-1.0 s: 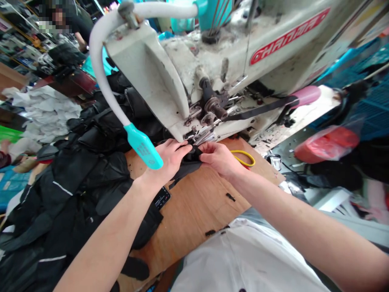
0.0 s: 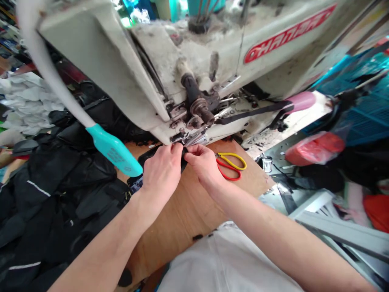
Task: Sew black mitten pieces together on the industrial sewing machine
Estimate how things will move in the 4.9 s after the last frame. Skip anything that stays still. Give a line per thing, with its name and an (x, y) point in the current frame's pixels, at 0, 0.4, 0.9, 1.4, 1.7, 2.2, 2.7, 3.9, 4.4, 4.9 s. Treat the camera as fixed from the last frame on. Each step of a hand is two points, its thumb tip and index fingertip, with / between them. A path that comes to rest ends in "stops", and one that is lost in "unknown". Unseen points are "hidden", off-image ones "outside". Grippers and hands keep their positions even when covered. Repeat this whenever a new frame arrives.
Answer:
black mitten piece: (183, 160) (180, 172) (182, 176) (187, 186) (188, 179) (171, 156) (174, 165) (167, 152) (155, 132) (140, 140)
scissors with red and yellow handles: (226, 164) (226, 164) (226, 164) (226, 164) (226, 164) (226, 164) (226, 164) (226, 164) (217, 162) (217, 190)
left hand: (175, 156)/(179, 152) (176, 158)/(181, 150) (179, 158)/(183, 151) (183, 156)/(186, 152) (185, 157)/(187, 154) (187, 159)/(190, 153) (161, 167)/(154, 157) (159, 158)/(153, 149) (143, 135)/(133, 127) (147, 156)/(142, 158)
right hand: (185, 156)/(188, 154) (186, 162)/(188, 155) (190, 161)/(189, 159) (188, 156)/(187, 155) (190, 159)/(189, 155) (190, 158)/(187, 155) (180, 158)/(189, 159) (182, 150)/(187, 154) (213, 165)/(210, 165) (215, 203)/(216, 192)

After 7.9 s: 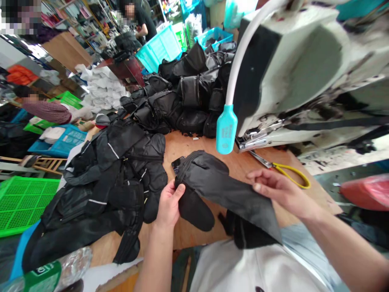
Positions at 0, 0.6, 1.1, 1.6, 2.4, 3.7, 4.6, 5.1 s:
black mitten piece with reflective stripe: (222, 195) (241, 199) (241, 209) (243, 205) (247, 209) (250, 171) (267, 186) (269, 189)
left hand: (186, 184)/(186, 181) (234, 195)/(234, 199) (239, 196)/(246, 202) (234, 205)/(234, 205) (232, 183)/(229, 184) (241, 140)/(232, 130) (235, 161)/(249, 157) (239, 156)/(248, 154)
right hand: (252, 188)/(246, 181) (241, 198)/(237, 196) (242, 202)/(240, 204) (250, 189)/(248, 194) (259, 197)/(259, 203) (247, 143)/(247, 152) (252, 166)/(257, 167) (251, 164)/(256, 164)

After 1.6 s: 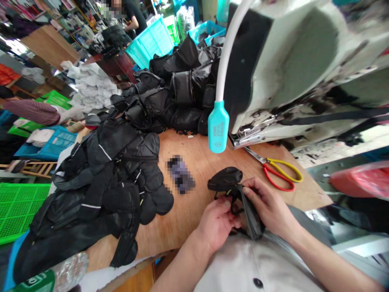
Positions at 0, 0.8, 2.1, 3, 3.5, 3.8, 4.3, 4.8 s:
black mitten piece with reflective stripe: (238, 203) (242, 207) (244, 168) (262, 182) (263, 185) (257, 180) (250, 174) (249, 172)
left hand: (230, 203)/(230, 202) (227, 181)/(224, 183) (235, 137)/(226, 127) (230, 159)/(243, 155) (233, 154)/(242, 152) (232, 149)/(239, 146) (237, 146)/(237, 145) (229, 150)/(234, 143)
right hand: (245, 186)/(244, 191) (254, 194)/(254, 200) (241, 141)/(242, 149) (246, 163)/(251, 164) (246, 162)/(250, 161) (240, 155)/(243, 153) (237, 151)/(241, 152) (239, 150)/(240, 152)

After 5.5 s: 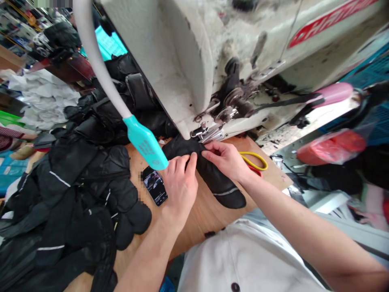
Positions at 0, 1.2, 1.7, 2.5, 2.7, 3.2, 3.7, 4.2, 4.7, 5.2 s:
black mitten piece with reflective stripe: (207, 169) (205, 163) (208, 165) (202, 162) (200, 161) (198, 160) (197, 160) (196, 160) (192, 165) (198, 155)
left hand: (191, 164)/(196, 153) (195, 156)/(202, 148) (196, 160)/(206, 154) (194, 148)/(200, 144) (192, 148)/(198, 143) (188, 147)/(195, 143) (188, 147)/(194, 143) (181, 154)/(188, 144) (177, 158)/(183, 148) (189, 164)/(192, 156)
right hand: (203, 152)/(203, 156) (203, 154)/(203, 156) (207, 160)/(205, 160) (201, 152)/(201, 153) (199, 149)/(202, 152) (198, 149)/(203, 152) (198, 149)/(204, 153) (195, 149)/(201, 152) (190, 151)/(199, 153) (198, 151)/(209, 157)

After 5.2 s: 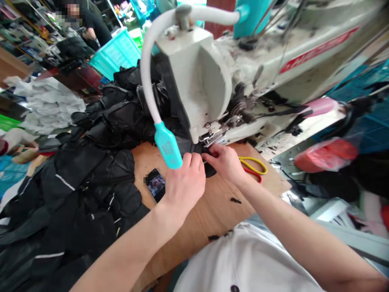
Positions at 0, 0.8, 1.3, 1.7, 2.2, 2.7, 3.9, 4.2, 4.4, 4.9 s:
black mitten piece with reflective stripe: (204, 159) (186, 155) (192, 152) (196, 152) (196, 149) (195, 149) (190, 156) (189, 154) (194, 152) (196, 150)
left hand: (196, 166)/(198, 159) (210, 161)/(209, 152) (210, 162)/(213, 156) (205, 173)/(207, 154) (207, 163)/(209, 151) (202, 163)/(206, 153) (206, 168)/(208, 154) (205, 167)/(205, 151) (201, 162)/(201, 155) (207, 160)/(209, 152)
right hand: (203, 155)/(214, 160) (208, 163)/(208, 161) (211, 163)/(212, 165) (207, 159)/(208, 159) (210, 156)/(209, 156) (207, 159)/(208, 159) (208, 159)/(208, 160) (207, 154)/(207, 155) (201, 159)/(207, 159) (210, 155)/(207, 156)

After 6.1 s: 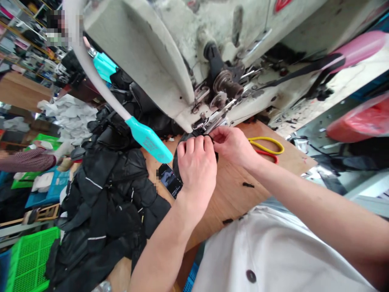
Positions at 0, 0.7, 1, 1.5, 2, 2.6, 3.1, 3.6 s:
black mitten piece with reflective stripe: (185, 142) (194, 143) (193, 140) (201, 152) (201, 152) (175, 135) (172, 134) (189, 146)
left hand: (208, 147)/(208, 139) (210, 152)/(213, 146) (208, 151)/(213, 145) (196, 142)/(201, 137) (193, 141)/(200, 134) (193, 143)/(197, 137) (194, 144)/(198, 140) (204, 154)/(202, 140)
right hand: (211, 144)/(209, 142) (216, 151)/(214, 153) (215, 150)/(214, 150) (206, 141)/(210, 143) (206, 141)/(210, 143) (202, 148)/(207, 145) (197, 148)/(203, 146) (214, 147)/(212, 144)

